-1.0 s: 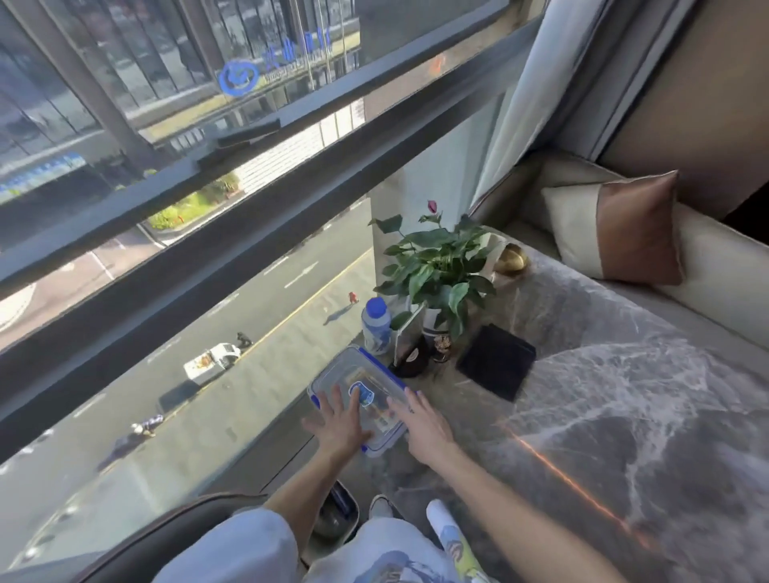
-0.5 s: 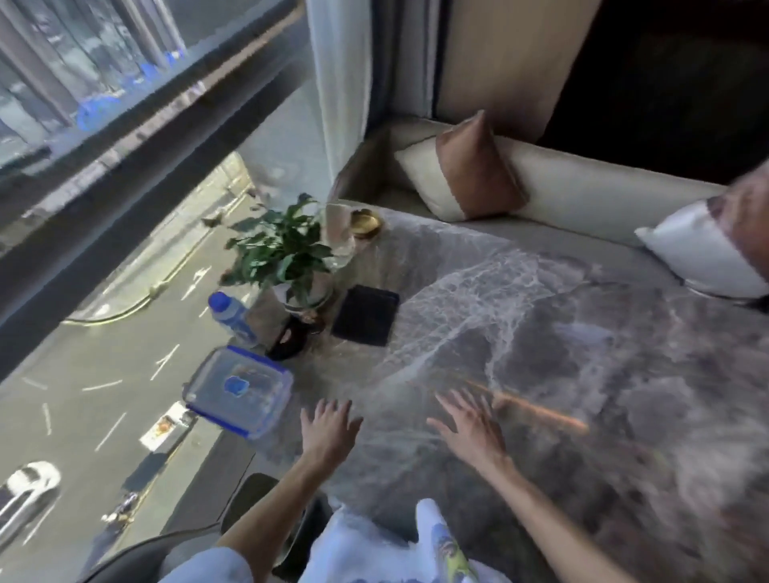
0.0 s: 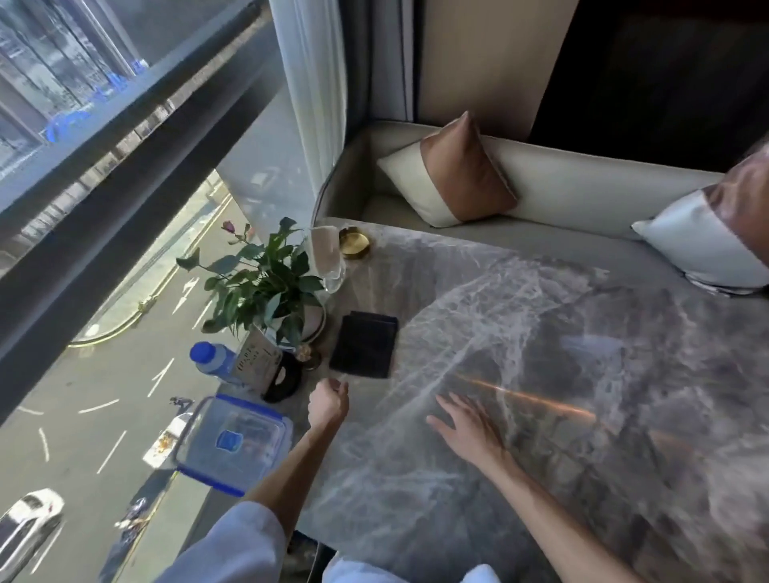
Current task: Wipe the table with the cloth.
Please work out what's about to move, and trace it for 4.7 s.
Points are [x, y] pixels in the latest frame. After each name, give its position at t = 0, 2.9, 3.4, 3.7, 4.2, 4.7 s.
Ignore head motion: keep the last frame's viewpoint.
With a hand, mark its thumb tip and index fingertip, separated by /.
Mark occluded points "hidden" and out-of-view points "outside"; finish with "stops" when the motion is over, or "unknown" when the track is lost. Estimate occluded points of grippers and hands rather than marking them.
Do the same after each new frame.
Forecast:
dark folded cloth: [364, 344] [722, 430] [688, 373] [672, 347] [595, 344] [566, 337]
left hand: [345, 385]/[344, 395] [568, 400]/[551, 378] [505, 368]/[491, 344] stops
right hand: [429, 416]/[438, 393] outside/[743, 413] unknown

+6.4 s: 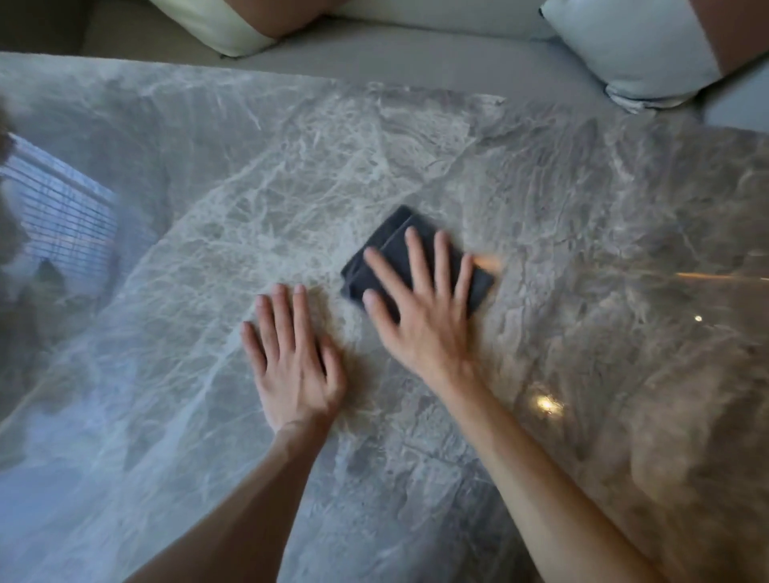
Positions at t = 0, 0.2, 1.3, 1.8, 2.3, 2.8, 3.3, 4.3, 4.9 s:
dark folded cloth: [415, 269] [510, 311] [483, 337] [484, 437] [448, 358] outside outside outside [2, 345]
left hand: [321, 343]/[293, 292] [322, 342]/[293, 289] [320, 343]/[287, 291] [320, 341]/[291, 290] [323, 489]/[309, 441] outside/[290, 553] outside outside outside/[5, 407]
right hand: [376, 294]/[381, 250] [474, 321]/[483, 283] [456, 364]/[445, 323] [452, 471]/[445, 428] [406, 374]/[417, 331] outside [243, 554]/[185, 540] outside [59, 302]/[64, 294]

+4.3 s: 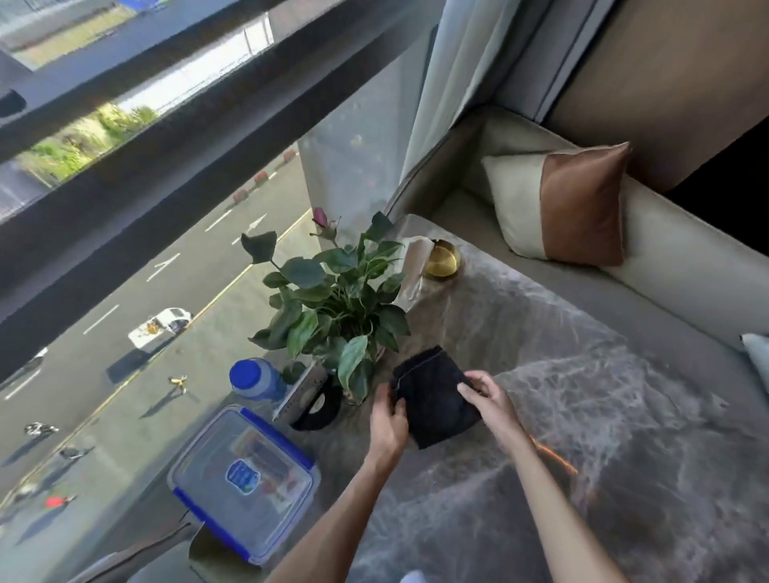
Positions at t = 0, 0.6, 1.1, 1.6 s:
dark folded cloth: [434, 396] [418, 380] [422, 390] [426, 387]
left hand: [401, 403]/[401, 388] [406, 401]/[403, 411] [406, 415]/[410, 424] [410, 404]/[402, 385]

